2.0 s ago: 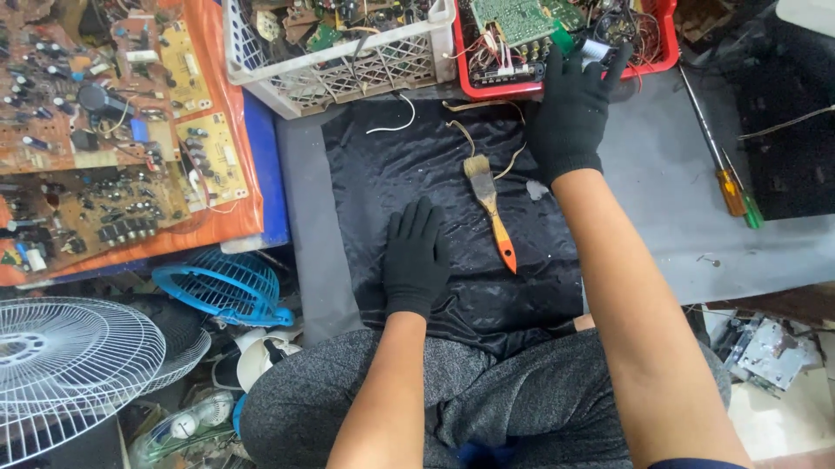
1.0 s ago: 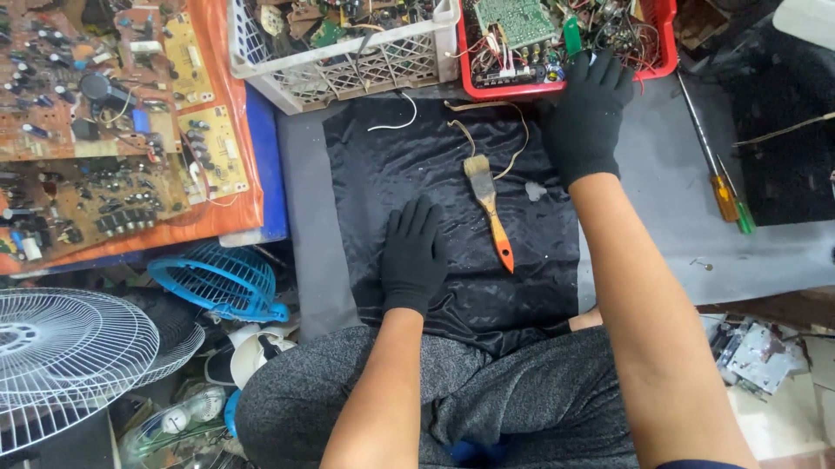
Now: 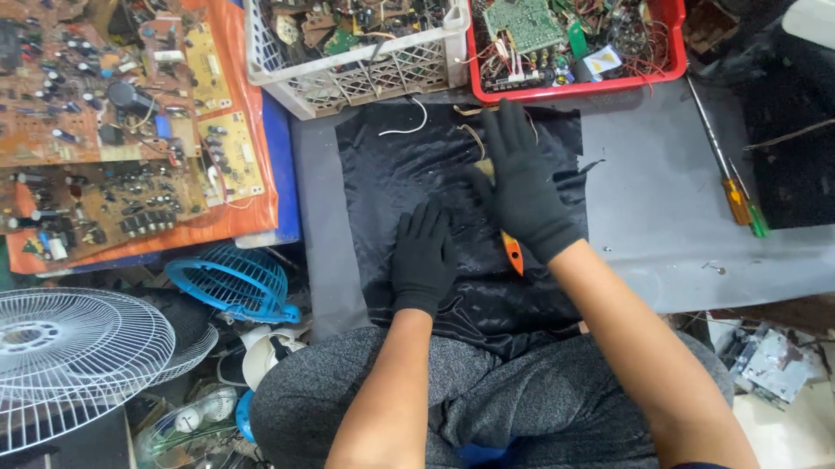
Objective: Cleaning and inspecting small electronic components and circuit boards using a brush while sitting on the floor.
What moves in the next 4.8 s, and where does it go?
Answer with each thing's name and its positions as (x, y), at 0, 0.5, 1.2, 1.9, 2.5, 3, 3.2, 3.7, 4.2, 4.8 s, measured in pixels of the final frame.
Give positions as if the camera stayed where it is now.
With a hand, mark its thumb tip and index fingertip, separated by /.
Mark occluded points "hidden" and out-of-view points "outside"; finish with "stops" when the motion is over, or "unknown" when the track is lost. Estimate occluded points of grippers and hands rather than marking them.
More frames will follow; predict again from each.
right hand: (473, 165)/(486, 107) (437, 215)/(435, 181) (436, 215)/(436, 187) (443, 203)/(441, 180) (488, 209)/(487, 167) (527, 185)/(540, 137) (536, 188)/(551, 145) (487, 204)/(497, 153) (486, 203)/(492, 149) (480, 218)/(474, 172)

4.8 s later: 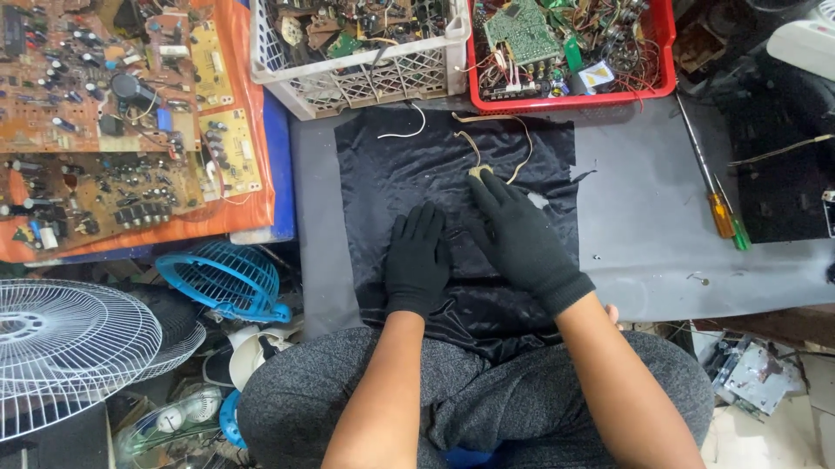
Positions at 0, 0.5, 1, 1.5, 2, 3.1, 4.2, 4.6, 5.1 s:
small brown circuit board: hidden hidden hidden hidden hidden hidden (417, 2) (417, 1) (455, 190)
small black component with beige wire: hidden hidden hidden hidden hidden outside outside outside (435, 187)
right hand: (474, 224)/(470, 179) (465, 226)/(457, 183) (485, 197)/(492, 151) (406, 102)/(400, 64) (376, 36)/(414, 40) outside outside outside (454, 181)/(460, 172)

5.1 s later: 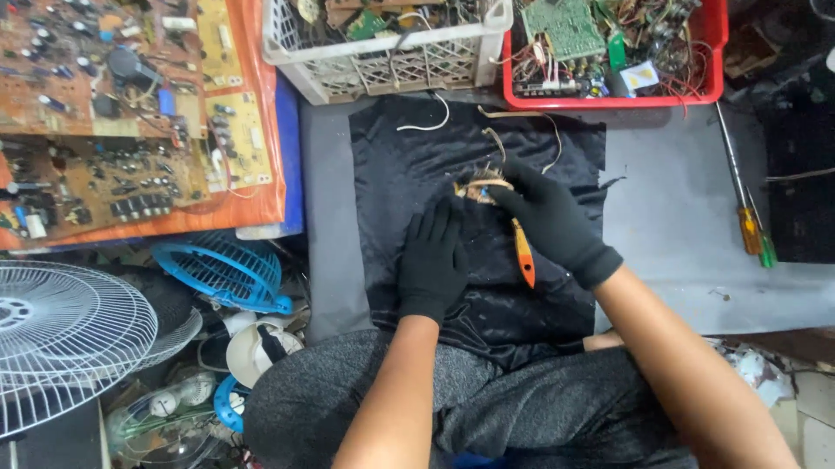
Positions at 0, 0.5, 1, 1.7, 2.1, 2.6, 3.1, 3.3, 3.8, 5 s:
small brown circuit board: (480, 191) (471, 203) (471, 216) stops
small green circuit board: (365, 25) (365, 25) (365, 25) (365, 25) (365, 25) (365, 25) (353, 34) (346, 33) hidden (496, 192)
right hand: (487, 187)/(491, 174) (481, 209)/(487, 196) (482, 218)/(485, 198) (481, 223)/(480, 207) (451, 147)/(442, 128) (373, 32)/(364, 25) (374, 26)/(365, 5) (362, 24)/(364, 20) (316, 54)/(322, 42) (489, 183)/(488, 149)

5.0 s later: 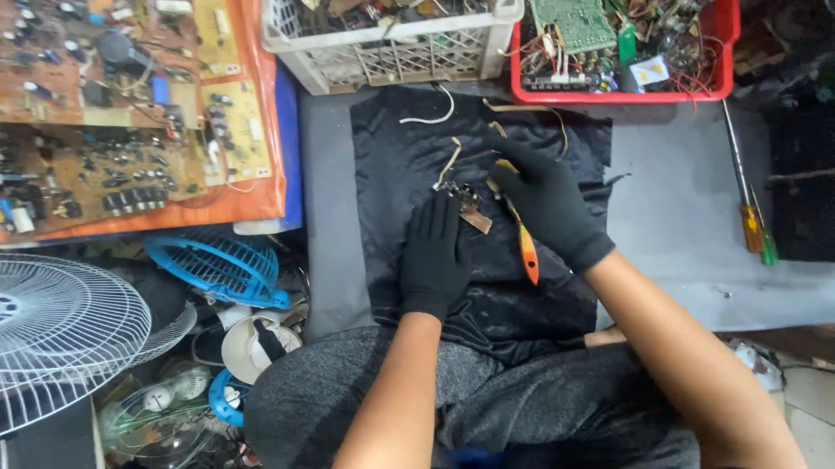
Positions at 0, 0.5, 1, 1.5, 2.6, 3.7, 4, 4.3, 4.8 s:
paintbrush with orange handle: (521, 228) (521, 228) (521, 228) (521, 228) (521, 228) (548, 238) (605, 249) (572, 342) (581, 341)
small green circuit board: (496, 186) (511, 195) (483, 199) (466, 194) (531, 252) (554, 289) stops
left hand: (465, 236)/(454, 199) (464, 233)/(453, 193) (462, 234)/(461, 190) (465, 231)/(471, 194) (462, 224)/(450, 195) (463, 235)/(462, 203) (457, 227)/(457, 197) (458, 221)/(454, 192) (472, 228)/(462, 197)
right hand: (488, 176)/(488, 142) (501, 198)/(495, 163) (482, 219)/(479, 181) (474, 207)/(467, 169) (519, 235)/(507, 214) (524, 239)/(539, 213) (570, 229)/(579, 206) (538, 277)/(547, 257) (553, 265)/(561, 248)

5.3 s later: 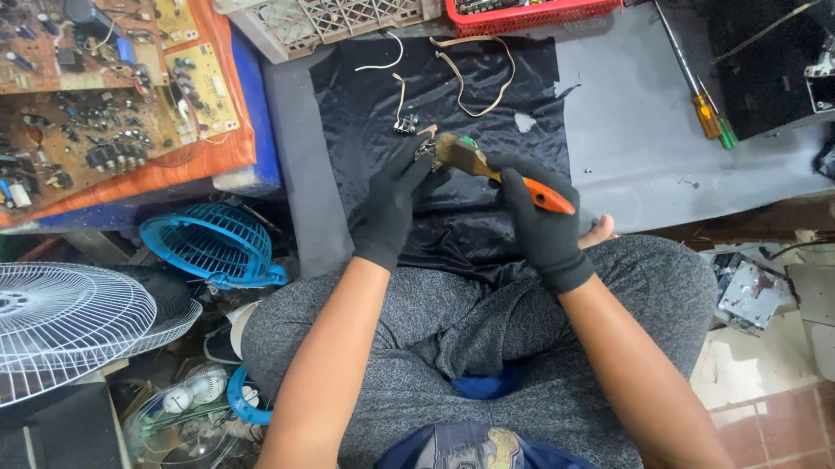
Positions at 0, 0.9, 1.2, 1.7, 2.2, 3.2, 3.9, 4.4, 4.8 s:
paintbrush with orange handle: (496, 175) (476, 182) (492, 172) (478, 181) (463, 184) (489, 173) (506, 172) (510, 177) (512, 180)
small brown circuit board: (428, 149) (425, 145) (426, 150) (424, 147) (422, 143) (436, 128) (437, 130) (443, 143) (442, 138)
left hand: (428, 155)/(423, 130) (420, 158)/(414, 138) (421, 158)/(412, 137) (423, 160)/(415, 141) (413, 154)/(405, 136) (440, 132)/(433, 114) (443, 134)/(442, 119) (435, 141)/(437, 122) (436, 147)/(436, 126)
right hand: (502, 171)/(501, 159) (474, 178)/(471, 169) (490, 169)/(488, 162) (476, 177)/(483, 169) (461, 192)/(458, 177) (484, 188)/(479, 169) (508, 179)/(496, 170) (521, 179)/(506, 168) (527, 181)/(509, 174)

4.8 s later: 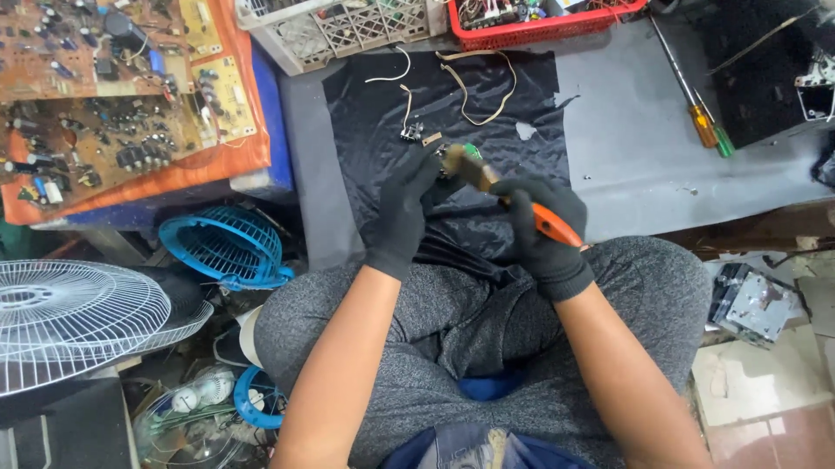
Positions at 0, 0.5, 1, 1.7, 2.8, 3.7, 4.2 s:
right hand: (517, 190)/(501, 184) (525, 194)/(506, 185) (534, 180)/(510, 180) (500, 187)/(487, 189) (518, 174)/(503, 176) (499, 195)/(497, 182) (511, 184)/(503, 184)

